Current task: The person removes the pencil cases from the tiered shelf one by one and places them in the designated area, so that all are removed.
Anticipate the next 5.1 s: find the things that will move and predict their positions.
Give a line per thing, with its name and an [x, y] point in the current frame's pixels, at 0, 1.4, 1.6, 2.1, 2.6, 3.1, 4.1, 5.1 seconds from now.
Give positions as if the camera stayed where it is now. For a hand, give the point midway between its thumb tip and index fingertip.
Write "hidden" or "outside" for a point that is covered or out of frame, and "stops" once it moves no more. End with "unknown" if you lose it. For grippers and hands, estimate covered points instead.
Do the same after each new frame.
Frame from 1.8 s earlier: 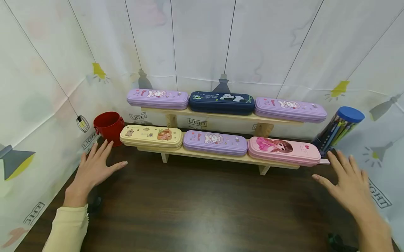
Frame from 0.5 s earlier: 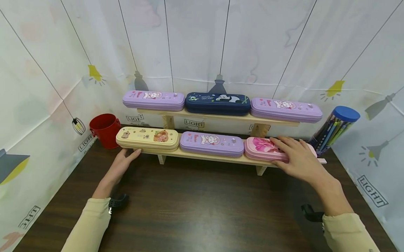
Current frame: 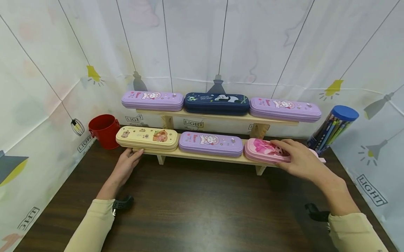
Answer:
pink pencil case with girl picture: [281, 152] [353, 207] [365, 219] [370, 224] stops
right hand: [278, 151] [346, 190] [356, 198] [361, 204] [361, 206] [326, 177] [241, 146] [218, 148]

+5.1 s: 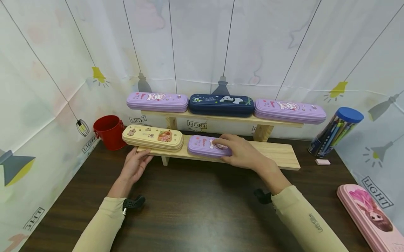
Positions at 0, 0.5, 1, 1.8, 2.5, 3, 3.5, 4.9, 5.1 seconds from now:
purple cartoon pencil case: [219, 147] [236, 156] [262, 166] [312, 201] [341, 226] [345, 228] [343, 224] stops
right hand: [223, 149] [240, 158] [265, 164] [306, 192] [336, 213] [338, 217] [319, 200] [201, 144] [185, 142]

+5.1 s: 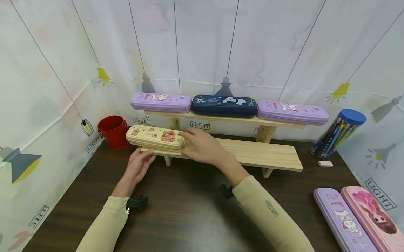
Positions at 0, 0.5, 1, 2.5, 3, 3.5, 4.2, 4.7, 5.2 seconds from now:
yellow pencil case: [156, 138] [156, 139] [158, 139] [216, 160] [241, 175] [276, 194] [312, 226] [317, 230] [317, 226]
right hand: [188, 142] [164, 135] [163, 140] [217, 158] [240, 171] [272, 185] [306, 208] [309, 214] [304, 180]

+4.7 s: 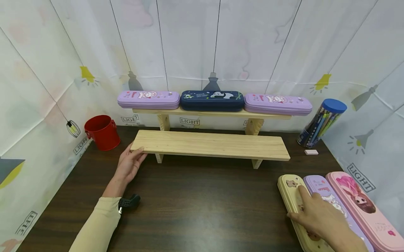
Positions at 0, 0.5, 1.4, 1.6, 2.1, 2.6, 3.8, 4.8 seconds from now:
purple cartoon pencil case: [278, 104] [278, 104] [278, 104] [277, 103] [278, 104] [278, 110] [268, 169] [271, 208]
right hand: [297, 200] [291, 168] [281, 107] [279, 103] [277, 106] [280, 112] [268, 160] [267, 191]

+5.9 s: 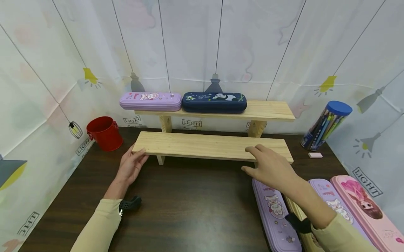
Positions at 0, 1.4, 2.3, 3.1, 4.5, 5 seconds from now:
navy panda pencil case: [214, 102] [214, 102] [216, 117] [223, 163] [242, 211] [244, 214]
right hand: [250, 158] [219, 105] [222, 118] [223, 157] [235, 191] [237, 194]

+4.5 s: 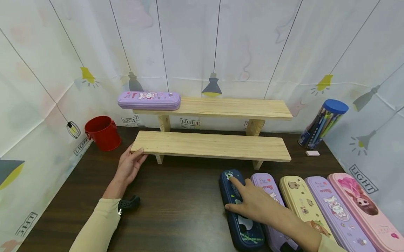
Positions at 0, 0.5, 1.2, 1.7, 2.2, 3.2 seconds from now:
right hand: [233, 189] [236, 193] [223, 166] [196, 137] [173, 114] [171, 107]

